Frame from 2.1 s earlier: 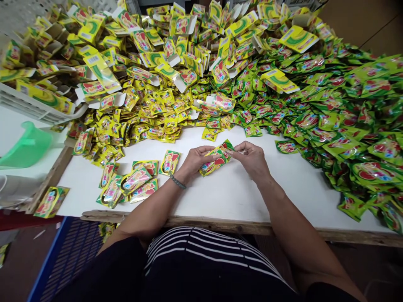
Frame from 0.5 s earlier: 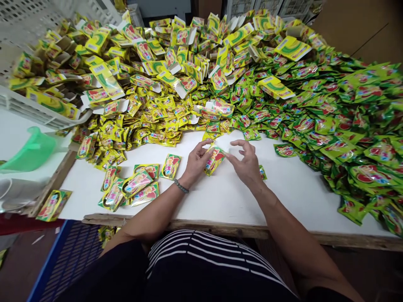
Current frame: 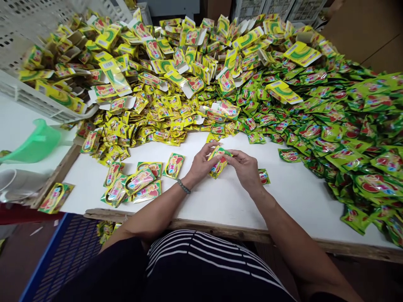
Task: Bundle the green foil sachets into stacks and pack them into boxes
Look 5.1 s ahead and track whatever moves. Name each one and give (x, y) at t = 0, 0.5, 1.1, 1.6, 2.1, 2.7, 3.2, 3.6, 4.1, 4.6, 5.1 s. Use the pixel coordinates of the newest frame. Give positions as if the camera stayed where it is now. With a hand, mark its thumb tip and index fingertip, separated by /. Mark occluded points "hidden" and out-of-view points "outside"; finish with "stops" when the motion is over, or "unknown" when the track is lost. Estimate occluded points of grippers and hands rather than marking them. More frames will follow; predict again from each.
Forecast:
yellow-green printed box: (218, 164) (218, 166) (219, 169) (219, 170) (219, 171) (216, 164) (218, 167) (217, 167) (220, 165) (217, 165) (191, 175)
left hand: (225, 155)/(220, 144) (225, 157)/(214, 148) (227, 160)/(220, 150) (229, 162)/(226, 153) (227, 162)/(229, 157) (223, 151)/(222, 147) (223, 157)/(226, 152) (224, 158)/(226, 154) (224, 156)/(227, 151) (224, 152)/(222, 150) (200, 178)/(199, 165)
right hand: (225, 156)/(226, 152) (226, 156)/(226, 154) (227, 161)/(224, 158) (229, 160)/(227, 159) (230, 163)/(228, 160) (226, 158)/(223, 154) (234, 164)/(232, 160) (231, 167)/(229, 163) (231, 162)/(229, 160) (225, 162)/(226, 160) (224, 167)/(225, 160)

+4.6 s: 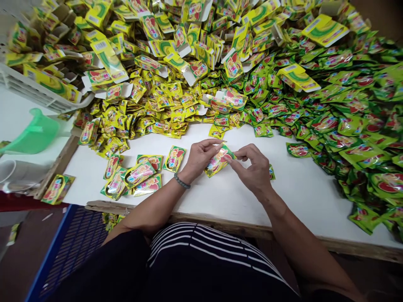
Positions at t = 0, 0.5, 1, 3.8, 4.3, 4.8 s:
yellow-green printed box: (220, 160) (192, 169) (172, 164) (179, 160) (134, 183) hidden
yellow-green printed box: (174, 159) (174, 159) (150, 168) hidden hidden hidden
bunch of yellow-green printed boxes: (134, 176) (134, 176) (111, 191) hidden hidden hidden
left hand: (227, 146)/(225, 143) (201, 173)/(200, 159) (152, 179)/(152, 164) (180, 166)/(180, 146) (134, 198)/(133, 167) (113, 184)/(107, 159)
right hand: (228, 157)/(229, 154) (227, 161)/(228, 154) (228, 166)/(231, 163) (235, 165)/(235, 163) (236, 165)/(236, 162) (256, 150)/(256, 155)

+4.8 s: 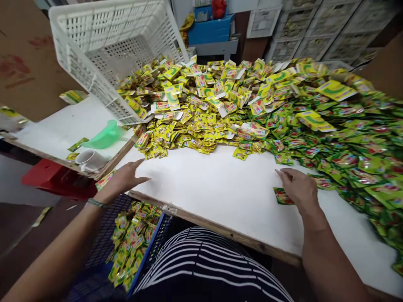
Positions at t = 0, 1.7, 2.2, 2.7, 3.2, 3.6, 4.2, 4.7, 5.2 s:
yellow-green printed box: hidden (230, 175) (227, 171) (225, 170) (224, 172) (221, 166) (222, 168) (223, 171) (224, 173)
green foil sachet: (283, 196) (258, 169) (244, 162) (243, 158) (234, 158) (228, 151) (228, 155) (231, 160) hidden
yellow foil sachet: hidden hidden hidden hidden hidden (248, 151) (252, 159) (241, 161) (241, 165)
left hand: (158, 176)/(156, 157) (238, 173)/(232, 172) (236, 164)/(230, 166) (233, 163)/(228, 164) (232, 163)/(228, 163) (227, 157)/(222, 160) (228, 159)/(224, 161) (231, 163)/(226, 162) (234, 165)/(230, 163)
right hand: (279, 171)/(280, 177) (253, 168)/(259, 173) (245, 165)/(248, 168) (243, 160)/(248, 165) (234, 161)/(238, 165) (246, 153)/(242, 148) (258, 152)/(259, 156) (243, 160)/(245, 157) (240, 162)/(239, 159)

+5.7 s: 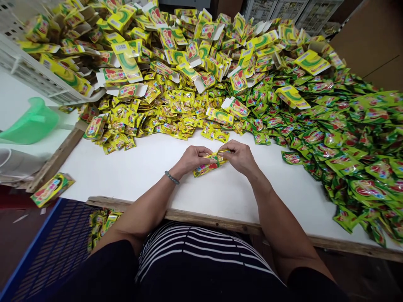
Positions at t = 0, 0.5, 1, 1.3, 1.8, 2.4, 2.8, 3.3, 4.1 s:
yellow-green printed box: (207, 166) (206, 164) (206, 156) (205, 160) (204, 158) (207, 161) (205, 160) (198, 164) (105, 182)
yellow-green printed box: (220, 116) (220, 116) (220, 116) (220, 116) (220, 116) (220, 116) (220, 116) (220, 116) (203, 137)
left hand: (217, 163)/(212, 156) (217, 160)/(213, 153) (212, 146)/(205, 137) (214, 149)/(210, 141) (213, 150)/(207, 142) (215, 152)/(209, 145) (211, 148)/(209, 142) (202, 149)/(204, 149) (203, 139)/(202, 137)
right hand: (219, 152)/(218, 153) (219, 152)/(221, 141) (219, 146)/(220, 142) (213, 148)/(212, 150) (212, 149)/(211, 147) (214, 147)/(212, 148) (213, 149)/(208, 145) (207, 146)/(204, 148) (204, 143)/(205, 143)

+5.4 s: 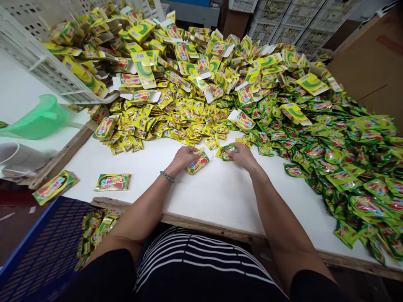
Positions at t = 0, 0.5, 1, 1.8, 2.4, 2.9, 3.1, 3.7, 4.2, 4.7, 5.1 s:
yellow-green printed box: (198, 162) (197, 166) (199, 167) (199, 164) (204, 167) (205, 169) (206, 169) (205, 170) (204, 172) (206, 170) (204, 164)
green foil sachet: (227, 152) (227, 153) (228, 155) (209, 155) (212, 161) hidden hidden hidden hidden hidden hidden
yellow foil sachet: hidden (221, 165) (221, 165) (220, 162) (218, 158) (214, 158) (215, 158) (214, 159) (217, 162) hidden hidden
left hand: (203, 156)/(200, 155) (204, 160)/(202, 162) (206, 162)/(205, 161) (205, 157)/(202, 156) (213, 162)/(209, 158) (216, 162)/(211, 157) (217, 164)/(212, 157) (216, 166)/(214, 157) (215, 169)/(214, 158) (218, 167)/(215, 155) (212, 153)/(207, 145)

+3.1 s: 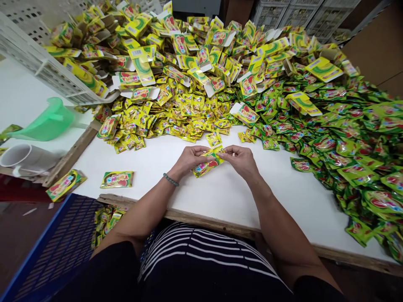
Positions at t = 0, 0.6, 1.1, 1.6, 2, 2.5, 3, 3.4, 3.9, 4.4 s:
yellow-green printed box: (206, 165) (205, 166) (205, 168) (206, 166) (205, 160) (207, 162) (209, 164) (207, 162) (194, 160) hidden
left hand: (217, 160)/(213, 153) (216, 162)/(215, 153) (216, 165)/(216, 154) (219, 163)/(216, 151) (212, 149)/(208, 141) (214, 153)/(204, 144) (216, 156)/(211, 145) (211, 151)/(211, 144) (201, 146)/(198, 143) (165, 151)/(160, 148)
right hand: (217, 153)/(222, 156) (217, 153)/(220, 153) (218, 160)/(220, 155) (211, 156)/(210, 161) (213, 154)/(210, 152) (218, 150)/(211, 151) (217, 152)/(216, 151) (218, 155)/(210, 153) (204, 153)/(200, 149) (254, 125)/(261, 126)

